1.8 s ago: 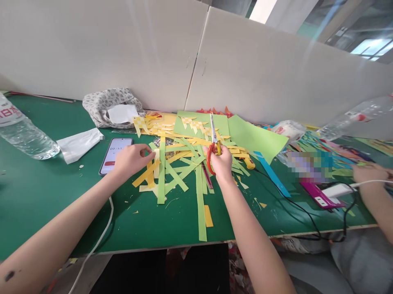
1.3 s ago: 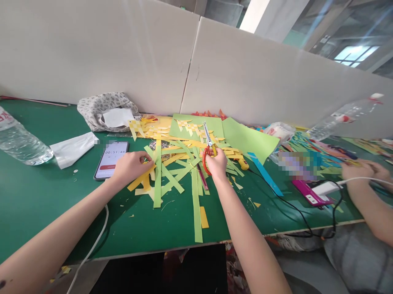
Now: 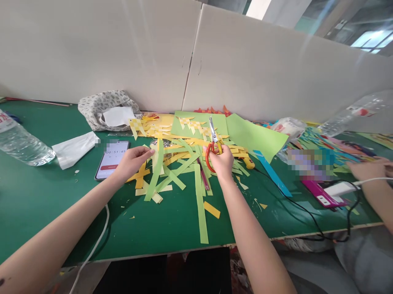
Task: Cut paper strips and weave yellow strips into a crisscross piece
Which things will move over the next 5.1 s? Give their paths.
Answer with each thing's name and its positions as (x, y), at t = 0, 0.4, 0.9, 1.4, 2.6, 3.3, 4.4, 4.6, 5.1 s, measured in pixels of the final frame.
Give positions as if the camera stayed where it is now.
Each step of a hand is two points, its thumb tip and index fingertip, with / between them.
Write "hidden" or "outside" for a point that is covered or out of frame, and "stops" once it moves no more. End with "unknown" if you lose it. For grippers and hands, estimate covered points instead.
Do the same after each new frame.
red and yellow scissors: (214, 143) (212, 143) (210, 143) (208, 145) (218, 159) stops
golden yellow paper strip: hidden hidden hidden hidden (175, 169) (188, 148) (174, 152) (177, 159) (165, 163)
pale yellow folded strip: hidden (166, 177) (158, 171) (158, 171) (158, 171) (158, 171) (169, 167) (170, 172) (165, 176)
light green paper strip: (155, 170) (168, 174) (162, 193) stops
left hand: (157, 151)/(152, 158) (166, 171)/(159, 176) (153, 155)/(150, 157) (167, 143)/(157, 146) (166, 168)/(165, 172) (167, 158)/(163, 165) (173, 160)/(171, 165) (175, 164)/(173, 166) (171, 160)/(167, 161)
right hand: (205, 147)/(214, 147) (204, 146)/(212, 148) (202, 147)/(210, 150) (204, 151)/(211, 150) (170, 165)/(168, 161) (194, 146)/(195, 147) (188, 150)/(189, 152) (178, 159)/(182, 155) (180, 161)/(183, 155)

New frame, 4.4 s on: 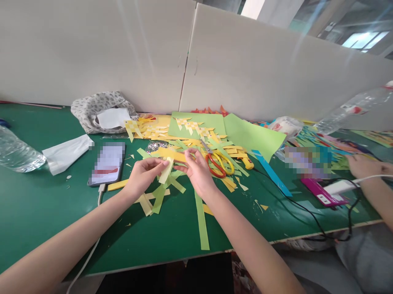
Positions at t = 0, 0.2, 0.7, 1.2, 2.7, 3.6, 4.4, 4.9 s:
golden yellow paper strip: (171, 154) (174, 161) (162, 166) (164, 166) (162, 165) (160, 163) stops
pale yellow folded strip: (166, 170) (167, 175) (162, 180) (163, 176) (161, 176) (161, 175) stops
yellow glue gun: (244, 158) (244, 158) (244, 158) (252, 151) (222, 155) hidden hidden hidden
left hand: (170, 163)/(168, 168) (172, 167)/(170, 169) (168, 163)/(164, 164) (168, 163)/(163, 165) (166, 161)/(161, 164) (163, 159)/(159, 162) stops
right hand: (185, 152)/(186, 154) (175, 162)/(180, 157) (177, 164)/(180, 158) (256, 159)/(258, 149) (222, 160)/(225, 149) (178, 135)/(175, 129) (200, 146)/(199, 150) (183, 146)/(180, 143)

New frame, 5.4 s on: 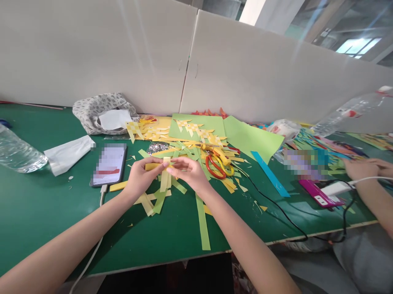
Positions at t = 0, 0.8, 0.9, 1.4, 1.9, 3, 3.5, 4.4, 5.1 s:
golden yellow paper strip: (161, 165) (171, 171) (169, 169) (164, 164) (173, 157) (185, 160) (187, 162) (155, 134) (163, 139)
pale yellow folded strip: (165, 176) (168, 185) (168, 188) (167, 187) (165, 179) (159, 154) (160, 158) (134, 136) (134, 127)
pale yellow folded strip: (147, 204) (147, 204) (147, 204) (147, 204) (147, 204) (147, 204) (147, 204) (145, 205) (158, 178)
left hand: (168, 165)/(166, 165) (170, 166)/(168, 165) (168, 163)/(165, 161) (164, 158)/(159, 156) (168, 163)/(164, 160) (170, 166)/(167, 170) (170, 170)/(169, 170) (149, 147)/(140, 145) (146, 145)/(143, 145)
right hand: (167, 172)/(169, 162) (174, 166)/(176, 163) (174, 167)/(176, 166) (172, 171)/(172, 164) (176, 166)/(178, 158) (174, 166)/(174, 164) (172, 170)/(174, 164) (138, 198)/(152, 190) (152, 181)/(155, 174)

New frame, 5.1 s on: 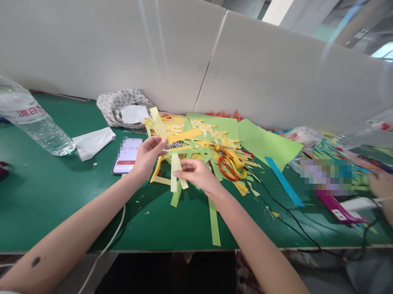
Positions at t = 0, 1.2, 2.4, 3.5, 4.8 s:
golden yellow paper strip: (184, 136) (189, 147) (191, 158) (191, 166) (201, 178)
pale yellow folded strip: (158, 123) (166, 133) (181, 144) (190, 155) (198, 162)
pale yellow folded strip: (176, 172) (209, 151) (202, 149) (200, 159) (192, 171)
left hand: (168, 140)/(163, 141) (175, 149)/(168, 148) (182, 155)/(176, 155) (185, 163)/(181, 162) (188, 172)/(184, 169)
right hand: (171, 175)/(173, 168) (209, 152)/(211, 152) (203, 155)/(206, 155) (194, 167)/(197, 162) (195, 169)/(197, 162)

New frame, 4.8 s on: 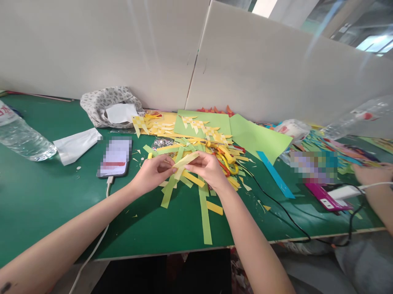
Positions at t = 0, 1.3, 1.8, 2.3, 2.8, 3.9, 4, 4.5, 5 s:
golden yellow paper strip: (190, 176) (185, 166) (161, 128) (172, 140) (178, 149) (178, 149) (178, 151) (181, 156) (183, 159)
pale yellow folded strip: (187, 159) (172, 150) (135, 127) (144, 131) (152, 138) (150, 139) (152, 139) (159, 147) (162, 149)
pale yellow folded strip: (181, 170) (178, 151) (141, 127) (152, 130) (159, 138) (157, 138) (158, 139) (167, 143) (170, 146)
pale yellow folded strip: (158, 182) (158, 182) (152, 184) (185, 154) (200, 158) (199, 148) (201, 148) (208, 143) (207, 144)
left hand: (177, 171)/(173, 168) (176, 166)/(172, 157) (153, 140)/(146, 135) (161, 148)/(159, 143) (168, 154)/(167, 149) (168, 154)/(167, 149) (169, 156)/(167, 149) (173, 160)/(170, 151) (172, 162)/(170, 156)
right hand: (183, 167)/(186, 160) (190, 152)/(194, 150) (154, 186)/(147, 176) (193, 150)/(189, 154) (199, 149)/(198, 147) (195, 150)/(199, 143) (197, 150)/(207, 139) (199, 150)/(201, 145) (198, 150)/(201, 146)

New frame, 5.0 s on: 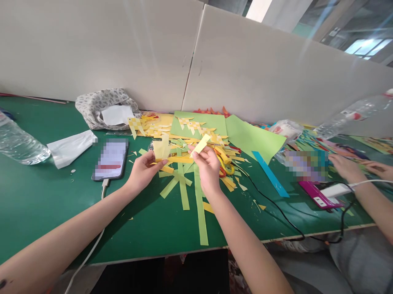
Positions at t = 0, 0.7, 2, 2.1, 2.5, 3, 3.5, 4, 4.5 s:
golden yellow paper strip: (178, 160) (178, 161) (178, 161) (178, 161) (182, 168) (177, 165) (181, 171) (181, 172) (176, 174)
pale yellow folded strip: (158, 150) (159, 150) (160, 150) (160, 150) (164, 151) (163, 148) (167, 152) (167, 157) (161, 159)
pale yellow folded strip: (165, 147) (166, 148) (166, 147) (166, 147) (171, 151) (169, 150) (173, 152) (173, 156) (167, 156)
pale yellow folded strip: (201, 145) (199, 146) (197, 147) (198, 147) (194, 149) (189, 150) (183, 155) (180, 155) (172, 159)
left hand: (167, 163)/(166, 157) (168, 164)/(166, 159) (168, 163)/(165, 160) (168, 164)/(165, 161) (171, 167)/(170, 162) (169, 165)/(167, 160) (173, 171)/(172, 164) (174, 173)/(174, 162) (172, 167)/(169, 165)
right hand: (193, 151)/(196, 147) (192, 152)/(194, 148) (190, 154)/(191, 147) (191, 153)/(191, 146) (188, 156)/(186, 149) (186, 156)/(184, 155) (180, 160)/(183, 160) (176, 162)/(182, 165) (172, 165)/(172, 162)

